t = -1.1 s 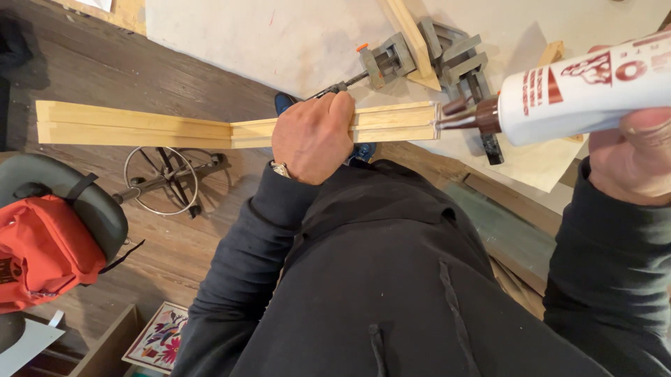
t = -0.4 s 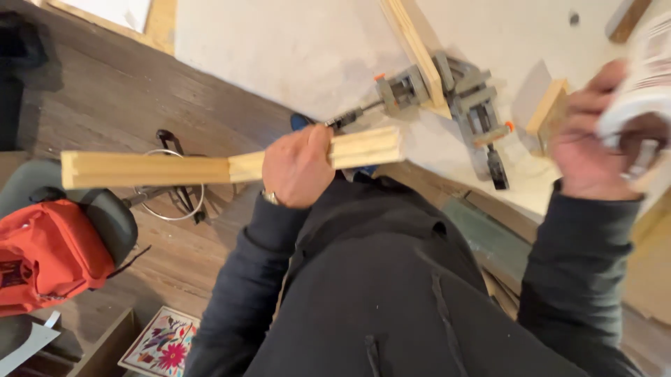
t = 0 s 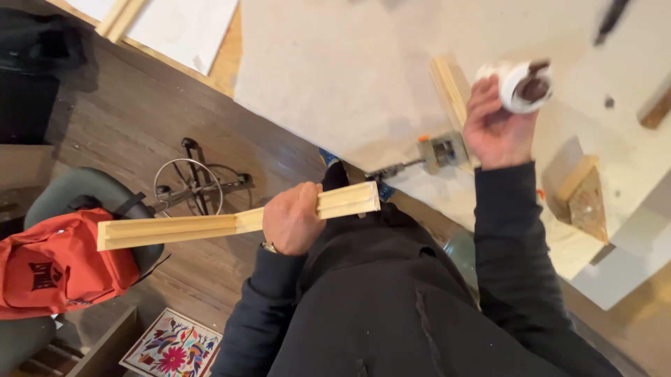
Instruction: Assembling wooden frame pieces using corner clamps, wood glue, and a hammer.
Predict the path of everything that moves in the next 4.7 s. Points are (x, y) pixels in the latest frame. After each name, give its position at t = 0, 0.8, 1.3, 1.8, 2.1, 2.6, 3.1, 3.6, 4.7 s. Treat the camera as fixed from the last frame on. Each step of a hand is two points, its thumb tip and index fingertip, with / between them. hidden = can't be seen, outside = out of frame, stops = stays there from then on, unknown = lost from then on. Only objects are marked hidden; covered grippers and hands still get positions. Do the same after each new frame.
L-shaped wooden frame piece: (241, 222) (195, 188) (203, 169) (273, 161) (313, 182) (303, 189) (304, 184) (316, 185) (328, 227)
gray metal corner clamp: (453, 150) (453, 150) (453, 150) (453, 150) (495, 178) (486, 178) (489, 179) (497, 179) (508, 157)
short wooden frame strip: (453, 94) (453, 94) (453, 94) (453, 94) (460, 130) (463, 152) (459, 148) (448, 163) (451, 155)
left hand: (321, 190)/(312, 201) (278, 163)/(271, 170) (288, 159)/(281, 160) (352, 168)/(350, 168) (390, 194)/(390, 191) (383, 190)/(378, 193) (384, 193)/(381, 192) (394, 192)/(385, 197) (406, 216)/(394, 226)

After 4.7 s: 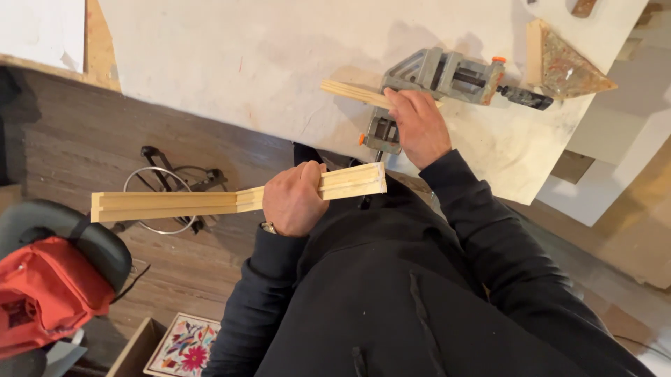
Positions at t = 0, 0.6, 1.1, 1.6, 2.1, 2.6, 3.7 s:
L-shaped wooden frame piece: (241, 200) (242, 204) (241, 205) (241, 205) (224, 187) (191, 139) (114, 127)
short wooden frame strip: (365, 95) (343, 97) stops
small triangular wooden shim: hidden (420, 105) (416, 110) (413, 111) (408, 121) stops
left hand: (324, 170)/(313, 183) (322, 171)/(313, 183) (324, 171)/(313, 184) (325, 170)/(314, 183) (321, 176)/(316, 178) (295, 154)/(287, 150) (226, 143)/(217, 135)
right hand: (392, 114)/(388, 91) (428, 119)/(427, 105) (431, 121)/(429, 103) (419, 140)/(412, 112) (393, 171)/(388, 158) (371, 216)/(400, 148) (264, 212)/(269, 170)

